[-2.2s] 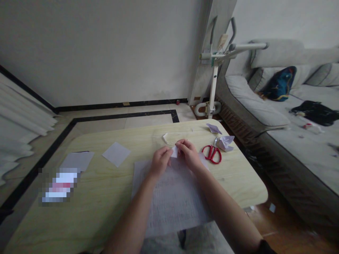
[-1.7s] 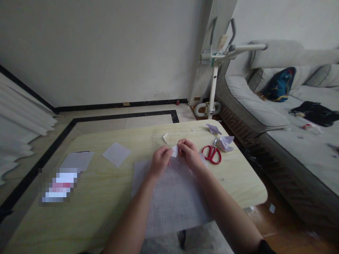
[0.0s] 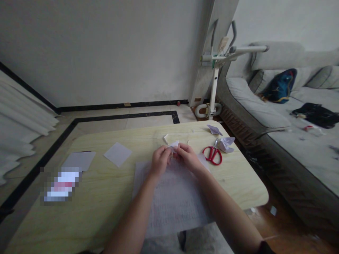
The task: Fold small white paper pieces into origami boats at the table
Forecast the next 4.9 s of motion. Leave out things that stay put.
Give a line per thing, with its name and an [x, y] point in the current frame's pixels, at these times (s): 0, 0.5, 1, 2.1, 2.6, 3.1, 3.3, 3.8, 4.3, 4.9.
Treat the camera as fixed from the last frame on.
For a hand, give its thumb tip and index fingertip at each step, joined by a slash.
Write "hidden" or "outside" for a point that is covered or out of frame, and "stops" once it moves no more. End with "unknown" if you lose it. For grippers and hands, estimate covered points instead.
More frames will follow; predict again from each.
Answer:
left hand: [171, 148]/[170, 157] [170, 146]/[170, 154] [171, 146]/[171, 154] [170, 147]/[170, 155] [171, 146]/[172, 144] [172, 147]/[175, 146] [172, 147]/[174, 146] [173, 146]/[173, 144] [174, 147]/[174, 146] [174, 147]/[175, 148]
right hand: [174, 147]/[177, 155] [174, 149]/[178, 155] [174, 149]/[177, 156] [173, 148]/[177, 155] [174, 148]/[178, 154] [175, 146]/[177, 154] [174, 147]/[177, 151] [173, 148]/[174, 146] stops

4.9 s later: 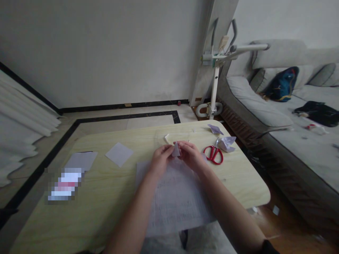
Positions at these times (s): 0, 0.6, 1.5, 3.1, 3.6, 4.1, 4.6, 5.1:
small folded white origami paper: [176, 150] [177, 148] [172, 149] [161, 142] [158, 141] [159, 140] stops
flat white paper square: [82, 161] [82, 161] [82, 161] [82, 161] [83, 161] [61, 143] [80, 138] [98, 143]
left hand: [175, 147]/[176, 148] [178, 149]/[177, 147] [178, 149]/[177, 150] [158, 138]/[161, 141] [156, 137]/[158, 140] unknown
right hand: [180, 144]/[176, 146] [178, 146]/[177, 145] [176, 146]/[179, 147] [88, 151]/[96, 148] [88, 159]/[94, 154] [67, 139]/[84, 135] [83, 137]/[98, 135] [102, 139]/[106, 134]

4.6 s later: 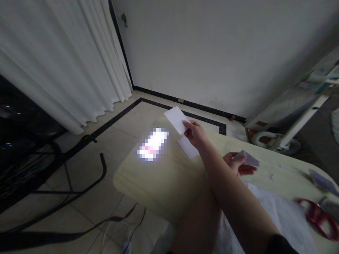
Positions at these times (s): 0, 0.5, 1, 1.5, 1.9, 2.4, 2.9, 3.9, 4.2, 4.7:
small folded white origami paper: [247, 157] [248, 157] [249, 158] [250, 158] [251, 158] [257, 163] [267, 169] [273, 174] [269, 175] [264, 172]
flat white paper square: [177, 119] [179, 128] [181, 131] [181, 134] [181, 137] stops
right hand: [183, 120]/[189, 123] [185, 127]/[188, 124] [187, 131]/[187, 124] [188, 134]/[187, 128] [202, 133]/[202, 125] [267, 169]/[263, 171] [271, 174]/[265, 180] [271, 178]/[267, 183] [265, 178]/[263, 181] [271, 173]/[267, 178]

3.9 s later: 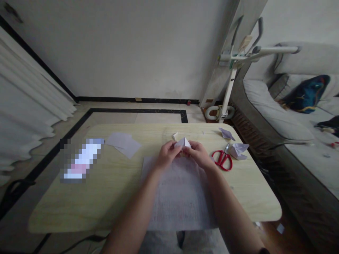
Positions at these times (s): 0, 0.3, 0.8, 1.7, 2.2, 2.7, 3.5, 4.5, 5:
small folded white origami paper: [183, 143] [184, 145] [181, 144] [177, 145] [179, 146] stops
right hand: [182, 147]/[183, 152] [181, 149]/[183, 151] [183, 143]/[185, 148] [179, 150]/[181, 144] [179, 152]/[178, 144] [180, 149]/[181, 145] [183, 143]/[184, 145] [181, 144]/[183, 149] [182, 145]/[184, 151]

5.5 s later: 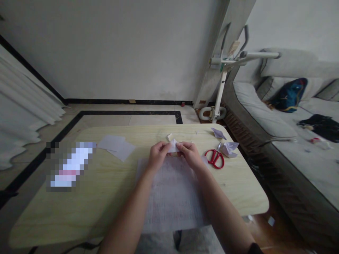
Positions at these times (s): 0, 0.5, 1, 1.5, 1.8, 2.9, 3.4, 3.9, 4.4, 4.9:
left hand: [172, 144]/[172, 147] [171, 145]/[168, 140] [173, 147]/[175, 139] [168, 142]/[170, 141] [174, 144]/[174, 142] [171, 142]/[173, 147] [171, 142]/[172, 147] [172, 144]/[172, 150] [170, 143]/[171, 150] [173, 145]/[172, 152]
right hand: [177, 144]/[175, 151] [178, 142]/[180, 145] [173, 150]/[173, 143] [172, 150]/[170, 145] [174, 146]/[175, 143] [176, 142]/[178, 146] [173, 145]/[174, 149] [174, 145]/[176, 150] [176, 143]/[176, 149] [176, 143]/[175, 150]

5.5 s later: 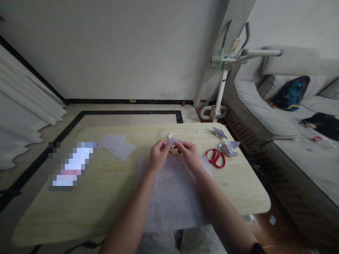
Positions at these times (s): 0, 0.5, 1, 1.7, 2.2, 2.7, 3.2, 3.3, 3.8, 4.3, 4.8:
right hand: [176, 142]/[175, 149] [174, 144]/[174, 145] [176, 143]/[177, 140] [174, 146]/[175, 142] [178, 144]/[178, 139] [175, 147]/[175, 142] [172, 146]/[175, 142] [173, 146]/[175, 141] [175, 146]/[176, 141] [175, 149]/[176, 149] [176, 148]/[177, 152]

